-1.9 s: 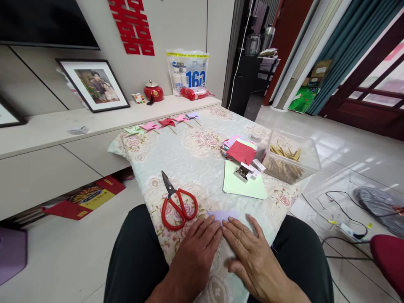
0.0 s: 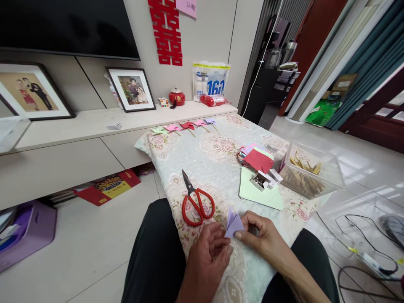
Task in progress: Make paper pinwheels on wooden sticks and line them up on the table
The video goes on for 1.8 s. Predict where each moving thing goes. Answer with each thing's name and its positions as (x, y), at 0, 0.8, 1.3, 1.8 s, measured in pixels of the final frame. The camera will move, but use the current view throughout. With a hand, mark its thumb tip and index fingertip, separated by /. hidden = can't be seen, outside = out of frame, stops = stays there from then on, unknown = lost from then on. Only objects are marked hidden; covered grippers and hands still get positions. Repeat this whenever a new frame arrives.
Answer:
purple paper square: (234, 224) (212, 235) (197, 230) (206, 227)
red-handled scissors: (195, 199) (192, 198) (224, 210) (263, 234)
left hand: (229, 248)/(224, 227) (208, 234)/(211, 239) (199, 231)/(200, 235) (210, 230)/(210, 230)
right hand: (233, 231)/(244, 236) (199, 213)/(196, 202) (230, 226)/(226, 209) (277, 261)/(251, 247)

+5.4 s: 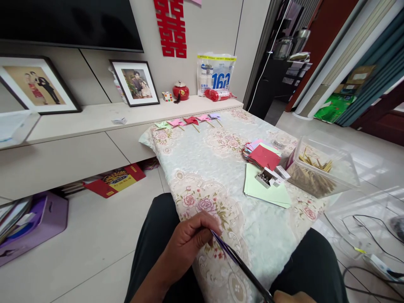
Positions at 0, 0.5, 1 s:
purple paper square: (220, 242) (224, 247) (222, 223)
left hand: (213, 228)/(218, 235) (217, 228)/(221, 236) (226, 230)/(223, 231)

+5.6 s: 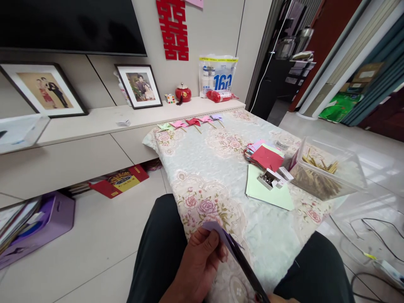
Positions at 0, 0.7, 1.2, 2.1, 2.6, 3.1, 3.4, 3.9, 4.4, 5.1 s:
purple paper square: (220, 234) (220, 234) (207, 222) (225, 187) (244, 195) (240, 196) (239, 198) (244, 202) (235, 197) (231, 195)
left hand: (220, 232)/(219, 232) (221, 233)/(220, 231) (206, 222)/(204, 222) (227, 185)/(225, 191) (240, 195)/(242, 194) (237, 193)/(240, 198) (236, 191)/(236, 199) (236, 194)/(235, 195) (230, 195)/(227, 187) (226, 193)/(223, 186)

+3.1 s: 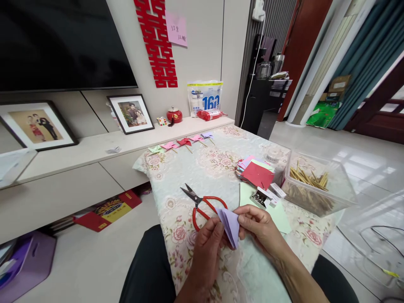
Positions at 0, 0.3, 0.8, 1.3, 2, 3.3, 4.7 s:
purple paper square: (229, 225) (229, 228) (234, 232) (226, 225) (222, 223) (236, 222) (227, 209)
left hand: (226, 222)/(230, 228) (224, 220)/(226, 229) (225, 223)/(225, 223) (220, 223)/(217, 214) (215, 221)/(214, 212) (215, 209)/(230, 214) (231, 208)/(226, 203)
right hand: (237, 218)/(233, 216) (238, 222)/(234, 219) (241, 222)/(240, 226) (244, 229)/(232, 210) (238, 224)/(230, 222) (244, 214)/(244, 205) (250, 224)/(240, 223)

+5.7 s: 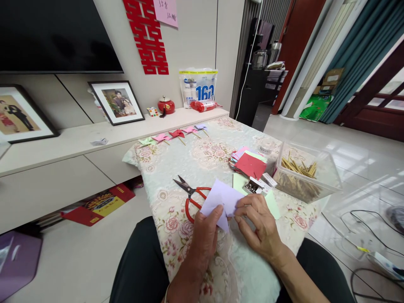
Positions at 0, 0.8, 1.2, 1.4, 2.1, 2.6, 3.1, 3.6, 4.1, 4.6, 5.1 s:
purple paper square: (221, 203) (224, 206) (225, 207) (225, 207) (232, 224) (234, 231) (234, 220) (232, 212) (228, 214) (215, 207) (219, 206)
left hand: (227, 204)/(226, 204) (228, 213)/(229, 218) (230, 213)/(232, 213) (229, 213)/(232, 213) (222, 226)/(223, 228) (222, 233)/(221, 233) (230, 221)/(229, 220) (235, 218)/(228, 206) (231, 219)/(231, 217) (221, 206)/(217, 213) (226, 215)/(225, 215)
right hand: (241, 215)/(235, 218) (238, 212)/(237, 219) (238, 212)/(237, 220) (238, 212)/(237, 219) (242, 214)/(238, 185) (236, 232)/(227, 193) (238, 225)/(232, 188) (235, 216)/(236, 184) (230, 217)/(231, 190) (235, 225)/(222, 223) (233, 222)/(230, 227)

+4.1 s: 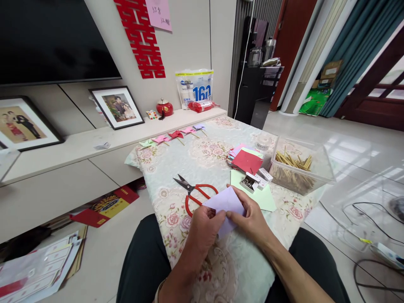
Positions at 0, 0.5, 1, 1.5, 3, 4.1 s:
purple paper square: (225, 208) (212, 201) (216, 200) (217, 202) (216, 202) (227, 214)
left hand: (228, 211)/(227, 210) (217, 200)/(214, 207) (222, 208)/(221, 209) (223, 210)/(225, 209) (224, 209)/(223, 214) (218, 218)/(218, 220)
right hand: (226, 210)/(227, 185) (231, 217)/(219, 215) (229, 214)/(226, 219) (231, 211)/(230, 218) (231, 212)/(230, 217) (224, 214)/(226, 184)

